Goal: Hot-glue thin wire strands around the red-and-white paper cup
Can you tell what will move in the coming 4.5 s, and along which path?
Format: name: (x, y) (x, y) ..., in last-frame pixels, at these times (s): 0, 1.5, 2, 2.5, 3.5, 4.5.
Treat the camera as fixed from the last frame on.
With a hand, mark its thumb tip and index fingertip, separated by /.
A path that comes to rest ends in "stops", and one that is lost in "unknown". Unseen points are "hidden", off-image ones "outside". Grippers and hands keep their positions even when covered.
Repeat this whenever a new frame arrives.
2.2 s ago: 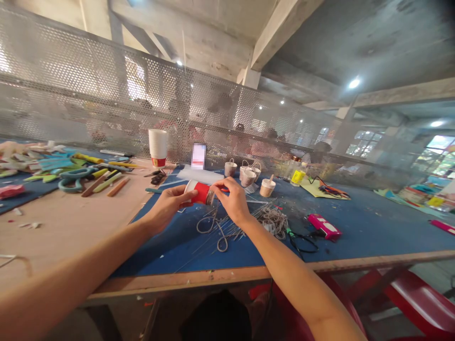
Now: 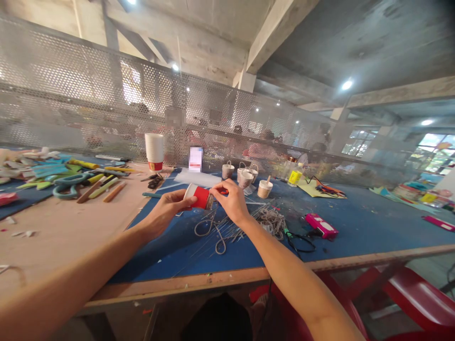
red-and-white paper cup: (199, 196) (200, 197) (201, 197) (198, 191) (192, 187) (186, 185)
left hand: (198, 198)/(201, 198) (201, 200)/(203, 200) (200, 200)/(203, 200) (196, 196)/(197, 194) (187, 187)/(191, 187) (185, 186)/(184, 186)
right hand: (211, 190)/(212, 193) (212, 191)/(214, 194) (212, 190)/(215, 194) (220, 180)/(213, 182) (206, 195)/(208, 196) (230, 208)/(243, 214)

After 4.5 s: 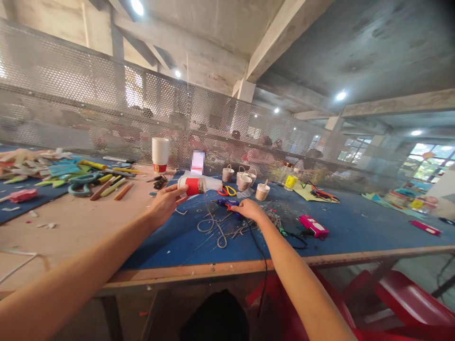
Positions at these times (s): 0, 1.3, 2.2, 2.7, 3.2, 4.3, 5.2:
blue hot glue gun: (230, 204) (224, 192) (220, 197) stops
right hand: (230, 208)/(242, 214) (217, 199)/(218, 201) (215, 205)/(217, 202) (215, 205)/(218, 202) (215, 205)/(217, 201) (217, 204)/(220, 194) (218, 203)/(222, 198)

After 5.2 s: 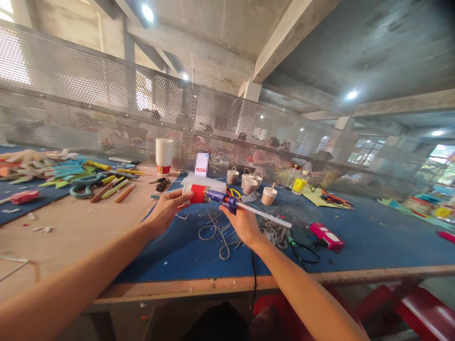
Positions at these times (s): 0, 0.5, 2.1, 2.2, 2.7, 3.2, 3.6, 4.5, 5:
blue hot glue gun: (225, 200) (226, 198) (223, 202) (223, 202) (242, 188) (243, 199) (240, 206) hidden hidden
right hand: (221, 208)/(225, 202) (221, 206)/(226, 202) (219, 210)/(222, 206) (219, 210)/(222, 206) (236, 195)/(239, 200) (239, 203)/(243, 209) (241, 208)/(248, 215) (211, 195)/(212, 199) (210, 190)/(210, 193)

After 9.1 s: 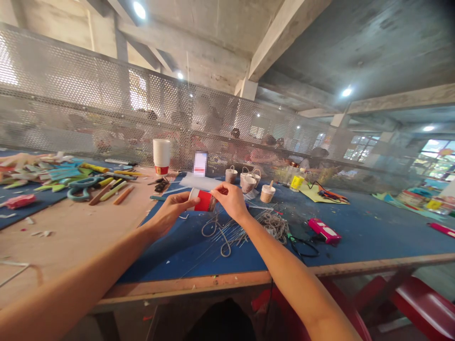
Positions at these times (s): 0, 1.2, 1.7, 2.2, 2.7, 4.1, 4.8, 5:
red-and-white paper cup: (202, 201) (203, 194) (205, 200) (199, 196) (198, 195) (194, 196) stops
blue hot glue gun: hidden hidden hidden (242, 211) (240, 201) (223, 198) stops
left hand: (202, 201)/(206, 199) (200, 197)/(203, 198) (203, 201)/(209, 198) (198, 195)/(200, 195) (196, 194)/(198, 193) stops
right hand: (212, 191)/(214, 195) (219, 186)/(215, 191) (215, 195)/(215, 195) (242, 202)/(246, 206) (244, 205)/(250, 214) (218, 206)/(221, 200) (218, 209)/(222, 205) (217, 208)/(222, 205)

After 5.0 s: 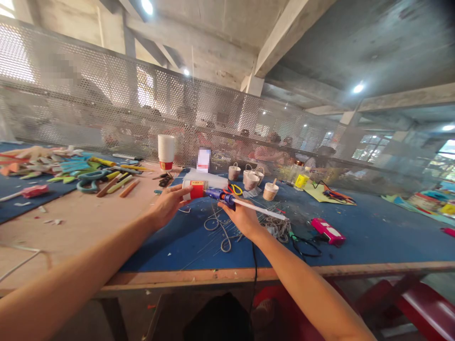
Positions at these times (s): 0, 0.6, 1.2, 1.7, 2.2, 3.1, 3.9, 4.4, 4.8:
blue hot glue gun: (223, 197) (223, 197) (223, 196) (224, 195) (224, 195) (226, 193) (229, 191) (240, 189) (237, 198)
right hand: (219, 204)/(224, 201) (219, 204)/(223, 201) (220, 203)/(223, 196) (221, 202)/(224, 195) (222, 202)/(226, 195) (223, 200)/(227, 195) (224, 197)/(228, 195) (237, 194)/(237, 198) (236, 202)/(245, 211)

